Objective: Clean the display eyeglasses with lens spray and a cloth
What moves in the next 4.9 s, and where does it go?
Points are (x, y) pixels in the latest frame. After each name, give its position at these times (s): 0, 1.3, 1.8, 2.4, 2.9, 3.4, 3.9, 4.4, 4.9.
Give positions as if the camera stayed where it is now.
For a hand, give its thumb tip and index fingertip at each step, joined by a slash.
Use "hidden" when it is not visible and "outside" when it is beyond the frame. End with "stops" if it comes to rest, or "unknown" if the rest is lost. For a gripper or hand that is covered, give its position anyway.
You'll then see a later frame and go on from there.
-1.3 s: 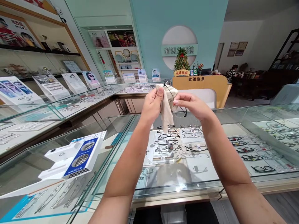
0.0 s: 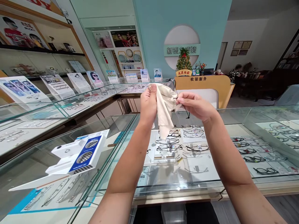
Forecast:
black-framed eyeglasses: (176, 100) (180, 99) (168, 80) (169, 79) (168, 81) stops
cream cleaning cloth: (165, 110) (157, 99) (141, 96) (143, 97) (144, 96) (147, 96) (146, 96) stops
left hand: (157, 82)/(160, 92) (182, 107)/(171, 85) (165, 89)/(144, 75) (161, 85)/(147, 77) (162, 85)/(150, 76) (165, 86)/(152, 78) stops
right hand: (176, 99)/(179, 104) (180, 98)/(184, 104) (190, 83)/(192, 74) (184, 88)/(189, 74) (185, 87)/(187, 74) (185, 88)/(187, 75) (185, 88)/(186, 76) (185, 88)/(186, 77) (184, 90)/(186, 78)

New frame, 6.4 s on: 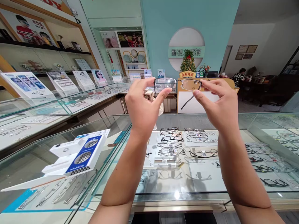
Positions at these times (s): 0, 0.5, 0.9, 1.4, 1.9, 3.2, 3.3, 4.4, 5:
black-framed eyeglasses: (178, 84) (178, 84) (178, 84) (178, 84) (179, 84) (178, 84) (179, 84) (180, 77) (181, 77)
left hand: (171, 87)/(159, 81) (171, 87)/(159, 82) (171, 88)/(159, 82) (171, 89)/(159, 81) (172, 87)/(159, 82) (172, 88)/(160, 82) (172, 87)/(160, 81) (172, 90)/(156, 74) (172, 90)/(153, 72)
right hand: (193, 92)/(195, 81) (192, 92)/(195, 81) (192, 92)/(196, 81) (192, 92)/(196, 81) (194, 90)/(197, 80) (194, 91)/(196, 81) (194, 91)/(196, 81) (197, 88)/(203, 69) (212, 79)/(208, 71)

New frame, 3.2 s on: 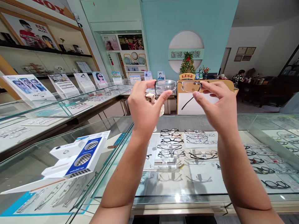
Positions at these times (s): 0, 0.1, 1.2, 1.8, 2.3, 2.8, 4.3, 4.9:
black-framed eyeglasses: (178, 86) (178, 86) (180, 79) (180, 80) (183, 82) (187, 83) (186, 85) (186, 85)
cream cleaning cloth: (151, 99) (151, 99) (154, 100) (153, 100) (154, 101) (155, 101) (166, 109) (166, 109)
left hand: (172, 90)/(160, 84) (172, 89)/(160, 84) (172, 92)/(156, 76) (172, 92)/(153, 75) (177, 95)/(157, 78) (181, 95)/(161, 80) (177, 96)/(158, 82) (179, 92)/(158, 86)
right hand: (193, 93)/(195, 83) (193, 93)/(195, 83) (196, 90)/(201, 72) (211, 81)/(206, 74) (217, 77)/(208, 79) (217, 77)/(212, 82) (215, 77)/(211, 87) (216, 77)/(210, 88)

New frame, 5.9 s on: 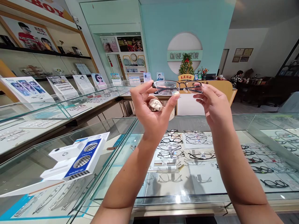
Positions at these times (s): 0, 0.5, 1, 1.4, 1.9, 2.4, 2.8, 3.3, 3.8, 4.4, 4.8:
black-framed eyeglasses: (179, 86) (177, 84) (177, 84) (183, 86) (188, 87) (200, 144) (197, 148) (196, 152) stops
cream cleaning cloth: hidden (165, 111) (168, 110) (173, 128) (169, 135) (149, 131) (141, 137) (144, 140) (137, 139) (160, 147) (162, 150)
clear round eyeglasses: hidden hidden hidden hidden hidden (193, 139) (193, 139) (193, 139) (194, 136) (174, 122) (173, 126)
left hand: (179, 99)/(152, 82) (169, 90)/(155, 80) (169, 92)/(152, 80) (173, 86)/(179, 95) (180, 95)/(184, 104) (166, 88)/(165, 93) (164, 85)/(163, 93) (167, 88)/(164, 95) (171, 94)/(167, 101) (171, 123)/(172, 129) (174, 129)/(172, 132)
right hand: (200, 84)/(195, 86) (203, 83)/(198, 85) (202, 84)/(196, 83) (185, 95)/(184, 92) (188, 97)/(191, 96) (200, 141)/(201, 142) (203, 146)/(201, 150) (204, 141)/(200, 144) (202, 136)/(201, 138) (179, 128)/(174, 127) (178, 132)/(173, 131)

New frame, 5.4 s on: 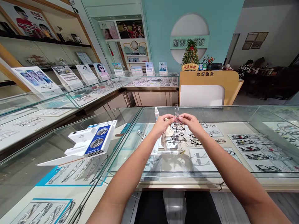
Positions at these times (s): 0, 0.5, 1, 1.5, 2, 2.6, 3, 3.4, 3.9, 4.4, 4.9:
cream cleaning cloth: (167, 133) (162, 133) (161, 130) (171, 133) stops
clear round eyeglasses: (177, 115) (182, 117) (193, 111) (193, 110) (190, 110) (188, 112) (189, 111) (187, 111) (185, 112) (179, 116) (183, 112)
small white spray bottle: (156, 113) (156, 113) (156, 113) (156, 113) (156, 113) (157, 113) (155, 108) (166, 111) (172, 117) (167, 118) (170, 118)
left hand: (179, 119)/(175, 120) (167, 114)/(165, 117) (160, 109)/(163, 114) (172, 118)/(173, 117) (165, 116)/(161, 112) (167, 117)/(162, 112) (162, 112)/(158, 106) (170, 114)/(165, 109) (169, 109)/(174, 117) (172, 113)/(170, 119) (173, 114)/(172, 121)
right hand: (178, 117)/(178, 119) (184, 119)/(187, 119) (194, 107)/(194, 110) (198, 108)/(197, 110) (192, 111)/(191, 113) (190, 112)/(190, 114) (191, 111)/(191, 114) (188, 113)/(189, 115) (186, 113)/(188, 117) (177, 121)/(180, 124) (182, 115)/(184, 119)

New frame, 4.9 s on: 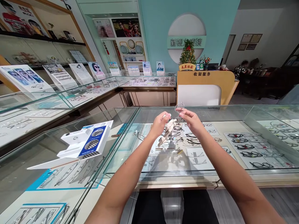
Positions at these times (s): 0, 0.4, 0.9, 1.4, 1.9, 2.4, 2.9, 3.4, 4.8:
cream cleaning cloth: (167, 132) (167, 132) (167, 132) (167, 132) (168, 132) (170, 124) (177, 124) (182, 128) (178, 129)
small white spray bottle: (165, 118) (168, 120) (153, 115) (152, 118) stops
left hand: (169, 113)/(169, 120) (172, 116)/(170, 122) (156, 117)/(155, 117) (155, 119)/(150, 115) (171, 124)/(168, 126) (169, 113)/(169, 115) (172, 126)/(175, 112) (179, 128)/(181, 116) (181, 122)/(179, 120)
right hand: (179, 115)/(181, 118) (180, 113)/(182, 117) (184, 110)/(184, 114) (185, 110)/(185, 113) (186, 109)/(186, 113) (185, 109)/(187, 113) (184, 111)/(185, 115) stops

